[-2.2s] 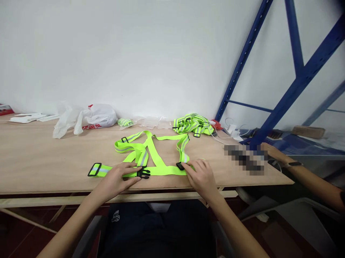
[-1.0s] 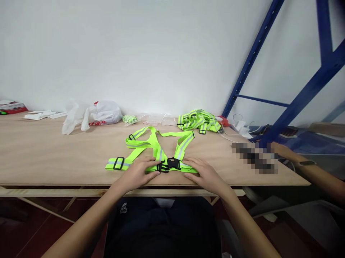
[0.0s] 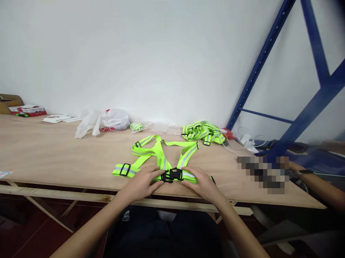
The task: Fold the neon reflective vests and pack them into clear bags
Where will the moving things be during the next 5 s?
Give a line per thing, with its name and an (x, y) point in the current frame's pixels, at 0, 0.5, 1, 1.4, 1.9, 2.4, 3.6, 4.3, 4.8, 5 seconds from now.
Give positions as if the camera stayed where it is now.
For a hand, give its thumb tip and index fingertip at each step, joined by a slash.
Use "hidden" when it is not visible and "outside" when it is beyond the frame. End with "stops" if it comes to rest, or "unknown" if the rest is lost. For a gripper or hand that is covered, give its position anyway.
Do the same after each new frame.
left hand: (163, 181)/(167, 172) (162, 176)/(163, 168) (162, 176)/(163, 167) (162, 178)/(164, 170) (163, 183)/(164, 172) (145, 176)/(148, 161) (133, 167)/(133, 160) (125, 174)/(126, 165) (123, 177)/(125, 167) (124, 177)/(126, 167)
right hand: (183, 180)/(181, 169) (188, 178)/(185, 168) (189, 178)/(186, 170) (186, 179)/(184, 172) (180, 183)/(178, 176) (202, 183)/(199, 167) (217, 169)/(211, 158) (215, 181)/(209, 173) (208, 185)/(204, 179) (208, 185)/(204, 180)

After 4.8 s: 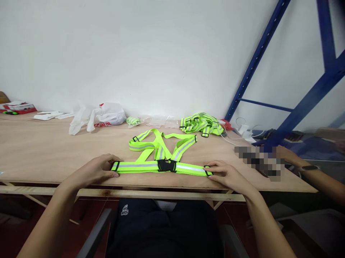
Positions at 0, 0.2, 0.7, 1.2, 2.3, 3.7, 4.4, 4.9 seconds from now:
left hand: (121, 172)/(122, 162) (122, 173)/(123, 162) (152, 183)/(156, 162) (142, 183)/(160, 167) (157, 190)/(160, 167) (167, 200)/(174, 173) (173, 198)/(176, 173) (173, 195)/(178, 172)
right hand: (207, 175)/(202, 170) (207, 175)/(202, 171) (194, 170)/(190, 160) (186, 179)/(181, 166) (185, 194)/(181, 165) (189, 179)/(184, 173) (193, 138)/(191, 133) (192, 135)/(188, 129)

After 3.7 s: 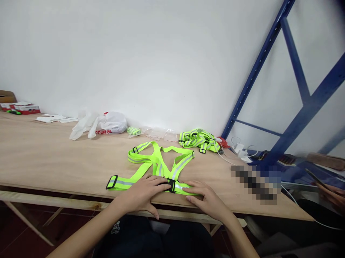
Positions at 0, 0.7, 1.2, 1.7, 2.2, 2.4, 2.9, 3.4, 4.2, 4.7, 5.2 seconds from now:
left hand: (162, 218)/(171, 188) (167, 217)/(172, 188) (168, 212)/(174, 187) (169, 217)/(176, 187) (171, 218)/(178, 187) (171, 218)/(178, 186) (148, 156)/(151, 149) (144, 150)/(138, 149) (161, 129)/(159, 125) (160, 138)/(158, 137) (163, 147)/(160, 142)
right hand: (185, 196)/(180, 189) (191, 153)/(188, 147) (190, 150)/(186, 144) (178, 132)/(172, 130) (168, 146)/(164, 142) (166, 147)/(163, 146) (165, 149)/(163, 144) (166, 177)/(162, 165) (166, 179)/(159, 174) (166, 179)/(160, 174) (168, 176)/(171, 163)

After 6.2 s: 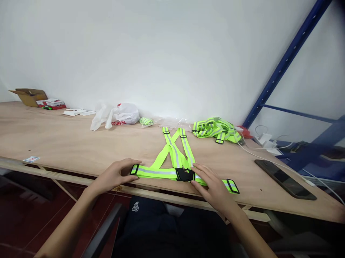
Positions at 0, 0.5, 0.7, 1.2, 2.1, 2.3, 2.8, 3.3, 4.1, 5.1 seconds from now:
neon reflective strap vest: (176, 158) (177, 158) (178, 158) (182, 156) (185, 160) (181, 159) (179, 156) (178, 155) (180, 157) (180, 160)
left hand: (138, 177)/(143, 163) (139, 164)/(141, 155) (157, 149)/(159, 140) (210, 180)/(209, 164) (203, 204)/(202, 188) (203, 209)/(200, 191) (188, 200)/(185, 206) (175, 179)/(179, 176) (179, 164)/(181, 158) (181, 169)/(180, 156)
right hand: (194, 180)/(189, 168) (183, 189)/(178, 180) (183, 189)/(177, 181) (195, 190)/(190, 192) (217, 172)/(213, 160) (183, 168)/(185, 157) (168, 169)/(165, 166) (178, 169)/(173, 163) (182, 190)/(176, 171) (186, 189)/(181, 175)

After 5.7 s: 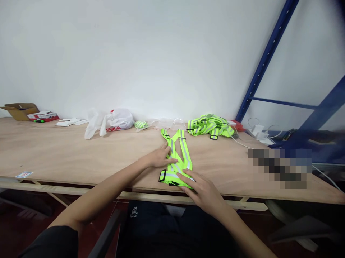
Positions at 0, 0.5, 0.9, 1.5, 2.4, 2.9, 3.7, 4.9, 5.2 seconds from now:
left hand: (178, 161)/(171, 156) (177, 160)/(173, 149) (176, 159)/(169, 152) (170, 158)/(170, 155) (165, 158)/(170, 156) (164, 164)/(171, 158) (171, 190)/(174, 182) (172, 164)/(170, 164) (171, 166)/(170, 170)
right hand: (184, 186)/(176, 175) (184, 186)/(176, 175) (184, 186)/(177, 175) (184, 186)/(177, 175) (183, 186)/(177, 175) (184, 186)/(177, 175) (186, 190)/(182, 181) (185, 165)/(183, 165) (184, 174)/(181, 167)

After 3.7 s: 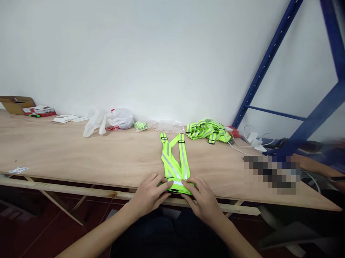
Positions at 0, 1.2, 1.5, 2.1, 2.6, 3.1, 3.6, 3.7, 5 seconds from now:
neon reflective strap vest: (175, 166) (176, 164) (175, 164) (177, 173) (177, 167) (177, 167) (176, 176) (176, 173) (177, 177)
left hand: (169, 191)/(173, 183) (171, 165)/(169, 165) (171, 167)/(169, 171) (173, 191)/(170, 184) (174, 165)/(170, 168) (174, 173)/(171, 172) (170, 189)/(171, 182) (172, 183)/(172, 179) (175, 187)/(176, 172)
right hand: (185, 192)/(180, 182) (183, 167)/(182, 167) (183, 175)/(180, 168) (185, 193)/(181, 184) (182, 168)/(180, 169) (184, 174)/(183, 172) (184, 192)/(180, 181) (184, 186)/(180, 178) (183, 190)/(180, 171)

